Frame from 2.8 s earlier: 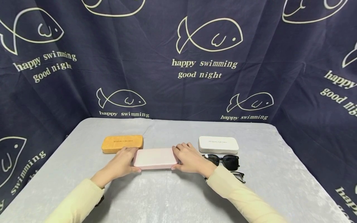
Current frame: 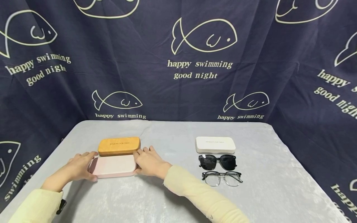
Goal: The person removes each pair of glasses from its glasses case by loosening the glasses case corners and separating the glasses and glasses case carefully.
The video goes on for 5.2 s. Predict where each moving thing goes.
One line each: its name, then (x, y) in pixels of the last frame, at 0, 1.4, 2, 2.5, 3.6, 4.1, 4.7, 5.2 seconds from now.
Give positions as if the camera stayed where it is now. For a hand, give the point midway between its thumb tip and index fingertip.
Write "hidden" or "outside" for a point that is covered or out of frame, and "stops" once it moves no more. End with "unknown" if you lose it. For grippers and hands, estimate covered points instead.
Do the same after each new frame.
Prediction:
white glasses case: (215, 145) (215, 145) (215, 145) (215, 145) (213, 144) (213, 144) (209, 143) (202, 143)
left hand: (100, 168) (160, 151) (180, 150) (192, 145) (202, 145) (202, 145) (198, 143) (190, 145)
right hand: (137, 165) (199, 146) (223, 144) (231, 145) (231, 145) (230, 144) (228, 142) (220, 143)

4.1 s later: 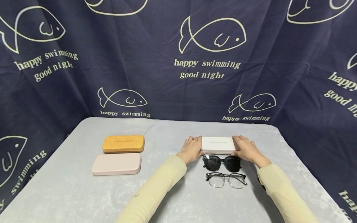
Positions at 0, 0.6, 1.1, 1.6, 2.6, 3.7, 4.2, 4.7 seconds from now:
white glasses case: (218, 145) (215, 144) (207, 144) (197, 148) (179, 157) (175, 160) stops
left hand: (207, 145) (203, 144) (194, 145) (183, 150) (165, 159) stops
right hand: (236, 145) (233, 143) (226, 144) (214, 149) (197, 158) (194, 162) stops

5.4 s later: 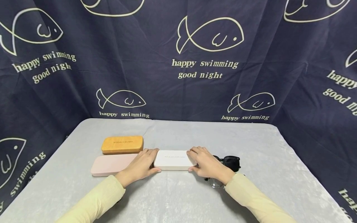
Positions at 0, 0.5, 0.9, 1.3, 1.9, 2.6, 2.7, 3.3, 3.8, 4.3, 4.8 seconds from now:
right hand: (191, 162) (191, 161) (191, 160) (191, 157) (191, 155) (192, 149) (191, 149) (190, 146) (189, 145) (193, 141) (190, 146)

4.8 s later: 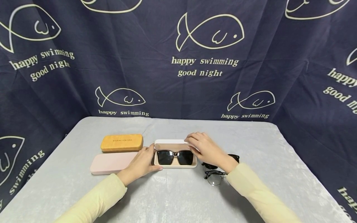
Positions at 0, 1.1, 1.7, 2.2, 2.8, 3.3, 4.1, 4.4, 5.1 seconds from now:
right hand: (190, 145) (182, 158) (180, 159) (178, 158) (180, 158) (179, 157) (179, 157) (180, 156) (185, 161)

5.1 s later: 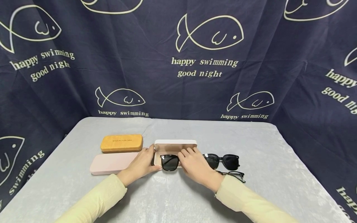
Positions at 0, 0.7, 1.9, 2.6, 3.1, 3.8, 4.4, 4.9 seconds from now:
black square sunglasses: (178, 162) (181, 176) (181, 181) stops
right hand: (185, 161) (187, 174) (186, 178) (189, 158) (191, 141) (189, 143) stops

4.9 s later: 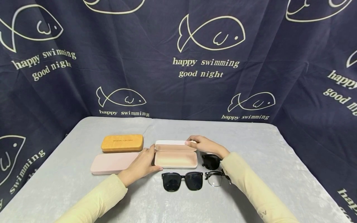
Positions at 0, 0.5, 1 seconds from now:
right hand: (189, 144) (190, 149) (190, 154)

